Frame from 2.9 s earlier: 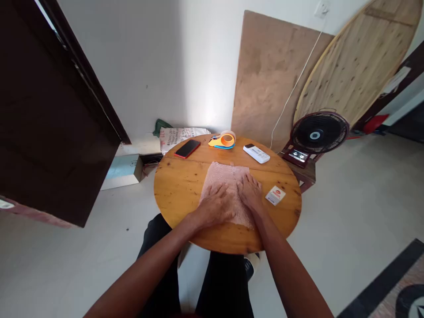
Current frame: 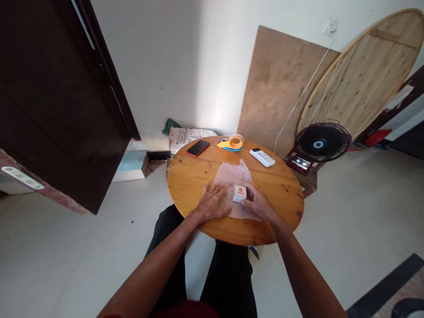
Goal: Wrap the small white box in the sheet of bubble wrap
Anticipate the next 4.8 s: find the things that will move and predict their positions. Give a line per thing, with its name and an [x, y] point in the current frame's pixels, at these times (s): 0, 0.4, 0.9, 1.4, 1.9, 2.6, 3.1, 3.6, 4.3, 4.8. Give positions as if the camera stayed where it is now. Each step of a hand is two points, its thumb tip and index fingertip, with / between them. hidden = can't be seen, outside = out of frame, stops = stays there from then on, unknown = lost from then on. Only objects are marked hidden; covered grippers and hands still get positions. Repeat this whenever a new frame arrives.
small white box with red logo: [240, 193] [238, 193] [238, 193] [238, 193] [237, 194] [237, 194] [239, 191] [239, 191] [242, 193] [239, 202]
right hand: [242, 201]/[240, 186] [240, 199]/[239, 188] [241, 200]/[239, 187] [240, 200]/[238, 187] [246, 218]/[245, 201] [251, 203]/[245, 203] [242, 196]/[238, 184] [246, 198]/[241, 185] [249, 192]/[249, 200] [248, 200]/[250, 209]

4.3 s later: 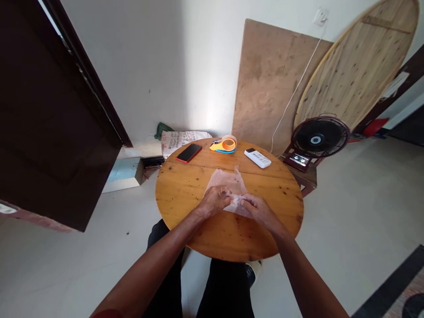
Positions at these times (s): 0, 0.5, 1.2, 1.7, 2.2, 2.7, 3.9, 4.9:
small white box with red logo: [235, 201] [231, 212] [230, 212] [228, 210] [226, 209] [224, 209] hidden hidden
sheet of bubble wrap: [231, 192] [229, 202] [230, 201] [227, 199] [224, 199] [222, 199] [232, 198] [237, 202]
left hand: [231, 200]/[230, 199] [230, 209]/[227, 210] [228, 208]/[229, 205] [222, 203]/[221, 198] [214, 204]/[208, 193] [214, 209]/[204, 208] [227, 204]/[223, 206] [228, 215]/[229, 220]
right hand: [241, 200]/[242, 209] [241, 210]/[243, 220] [244, 213]/[244, 205] [234, 218]/[228, 211] [235, 218]/[226, 211] [237, 217]/[222, 211] [235, 215]/[229, 210] [246, 220]/[244, 202]

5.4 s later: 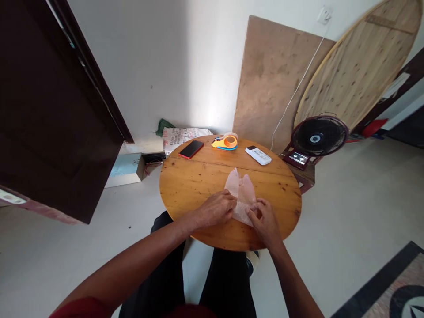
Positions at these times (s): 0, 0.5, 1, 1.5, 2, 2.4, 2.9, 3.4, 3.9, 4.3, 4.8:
sheet of bubble wrap: [241, 198] [238, 197] [238, 195] [233, 190] [231, 189] [232, 188] [233, 191] stops
left hand: [230, 210]/[231, 214] [230, 211]/[231, 213] [231, 212]/[232, 213] [229, 209]/[235, 213] [227, 203]/[229, 202] [231, 203]/[229, 206] [228, 204]/[231, 201] [229, 205]/[234, 198] [229, 205]/[235, 200] [230, 205]/[237, 198] [228, 205]/[232, 204]
right hand: [249, 209]/[251, 211] [249, 211]/[250, 211] [245, 202]/[251, 193] [239, 199]/[239, 191] [233, 207]/[234, 189] [233, 210]/[234, 188] [237, 195]/[231, 197] [247, 189]/[248, 188] [235, 184]/[238, 187] [234, 185]/[236, 186] [233, 183]/[235, 184]

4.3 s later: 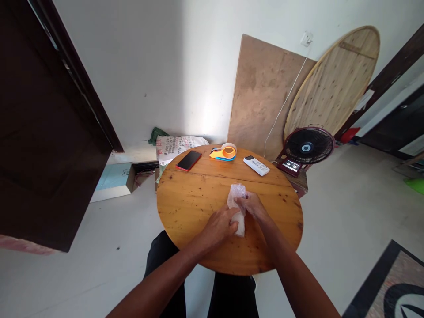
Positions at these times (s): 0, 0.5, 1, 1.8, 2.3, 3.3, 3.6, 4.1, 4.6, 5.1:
small white box with red logo: [238, 225] [238, 225] [239, 228] hidden hidden [239, 235] [238, 233] stops
sheet of bubble wrap: [237, 208] [237, 207] [238, 214] [238, 232] [236, 233] [240, 226] [239, 225] stops
left hand: [235, 224]/[241, 214] [234, 223]/[237, 222] [235, 222]/[226, 204] [232, 227]/[238, 221] [229, 232]/[237, 224] [244, 221]/[243, 215] [241, 218]/[240, 214] [241, 214]/[241, 212] stops
right hand: [237, 199]/[239, 200] [237, 199]/[238, 199] [241, 215]/[243, 217] [244, 238]/[238, 227] [247, 240]/[238, 233] [249, 221]/[244, 215] [244, 236]/[250, 216] [239, 236]/[241, 222] [238, 235]/[241, 216] [238, 232]/[238, 219]

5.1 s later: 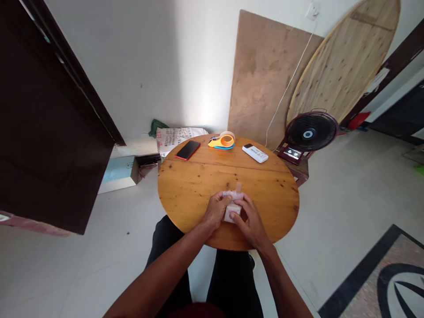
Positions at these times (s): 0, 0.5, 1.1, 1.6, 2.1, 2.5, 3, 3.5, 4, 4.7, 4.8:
left hand: [234, 196]/[233, 195] [233, 207]/[236, 196] [232, 204]/[234, 196] [233, 200]/[236, 197] [228, 202]/[233, 199] [229, 202]/[233, 200] [229, 202]/[233, 201] [229, 201]/[233, 200] [229, 201]/[233, 204] [226, 200]/[230, 193] [223, 200]/[228, 193]
right hand: [233, 214]/[234, 202] [232, 211]/[244, 191] [232, 209]/[233, 198] [235, 204]/[231, 199] [235, 202]/[231, 197] [237, 191]/[233, 195] [234, 199]/[231, 202] [238, 207]/[233, 201] [237, 200]/[233, 200] [238, 211]/[232, 204] [238, 211]/[232, 204]

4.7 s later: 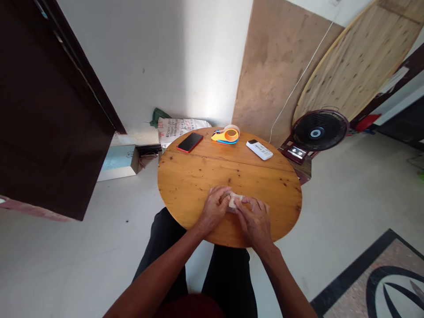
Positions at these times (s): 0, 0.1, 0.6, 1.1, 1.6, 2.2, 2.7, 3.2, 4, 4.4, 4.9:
left hand: [229, 197]/[233, 189] [226, 197]/[231, 189] [231, 206]/[238, 201] [231, 205]/[236, 201] [230, 206]/[233, 205] [228, 207]/[232, 204] [231, 208]/[236, 201] [231, 208]/[236, 202] stops
right hand: [240, 208]/[235, 201] [240, 208]/[235, 201] [240, 209]/[235, 204] [239, 209]/[238, 203] [239, 209]/[235, 200] [252, 208]/[252, 199] [251, 205]/[250, 197] [239, 185]/[235, 187] [240, 210]/[234, 200] [238, 209]/[235, 203] [239, 211]/[239, 196]

